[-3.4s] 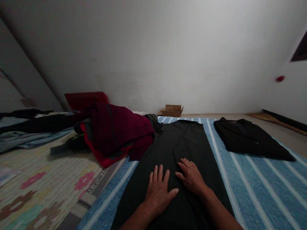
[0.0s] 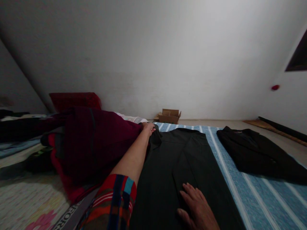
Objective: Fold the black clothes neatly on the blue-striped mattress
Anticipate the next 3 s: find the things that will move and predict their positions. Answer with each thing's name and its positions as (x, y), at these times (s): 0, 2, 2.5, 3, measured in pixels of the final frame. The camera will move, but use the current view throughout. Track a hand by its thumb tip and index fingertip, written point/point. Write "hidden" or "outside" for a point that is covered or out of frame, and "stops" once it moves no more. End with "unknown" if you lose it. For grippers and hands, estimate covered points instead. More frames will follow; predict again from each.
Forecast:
dark greenish-black long-sleeved top: (177, 179) (178, 174) (185, 176) (195, 179)
right hand: (179, 212)/(179, 194) (187, 112)/(186, 110) unknown

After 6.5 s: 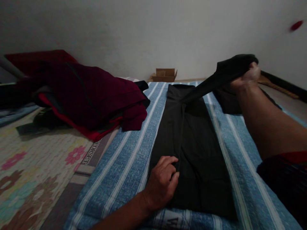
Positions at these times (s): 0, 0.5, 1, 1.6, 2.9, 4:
dark greenish-black long-sleeved top: (190, 132) hidden hidden (189, 135) (185, 132) (180, 122)
left hand: (176, 173)/(178, 179) (169, 172)/(174, 164) (169, 171)/(173, 158) (171, 171)/(173, 158) (180, 137)/(175, 125) (180, 124)/(174, 115)

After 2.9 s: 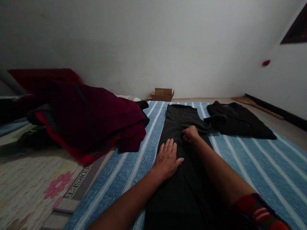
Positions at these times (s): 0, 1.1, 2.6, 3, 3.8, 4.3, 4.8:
dark greenish-black long-sleeved top: (187, 153) (183, 148) stops
left hand: (182, 160)/(176, 145) (181, 145)/(175, 135) (168, 117)/(165, 118) (166, 116)/(165, 115) (166, 111)/(165, 109) (172, 112)/(169, 110) (171, 112)/(170, 111)
right hand: (180, 132)/(182, 133) (177, 122)/(176, 122) (161, 140)/(163, 133) stops

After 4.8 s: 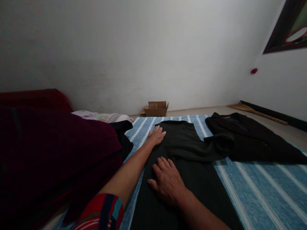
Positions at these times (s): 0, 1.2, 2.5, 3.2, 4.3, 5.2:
dark greenish-black long-sleeved top: (179, 176) (179, 176) (179, 176) (179, 176) (182, 182) (187, 184)
left hand: (165, 133)/(163, 130) outside/(160, 225) outside outside outside/(176, 203) outside/(169, 221)
right hand: (149, 181)/(152, 168) (163, 216)/(162, 200) outside outside outside (182, 198)/(185, 188)

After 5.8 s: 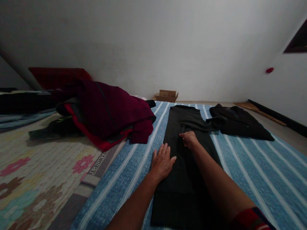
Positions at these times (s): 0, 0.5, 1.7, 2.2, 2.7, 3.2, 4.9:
left hand: (174, 157)/(170, 147) (174, 157)/(169, 147) (173, 160)/(168, 148) (179, 147)/(176, 138) (181, 148)/(176, 139) (185, 158)/(178, 147) (181, 144)/(179, 138)
right hand: (180, 132)/(180, 133) (177, 134)/(174, 136) (175, 131)/(175, 131) (180, 142)/(184, 139) (172, 183)/(173, 179) (162, 223)/(165, 197) unknown

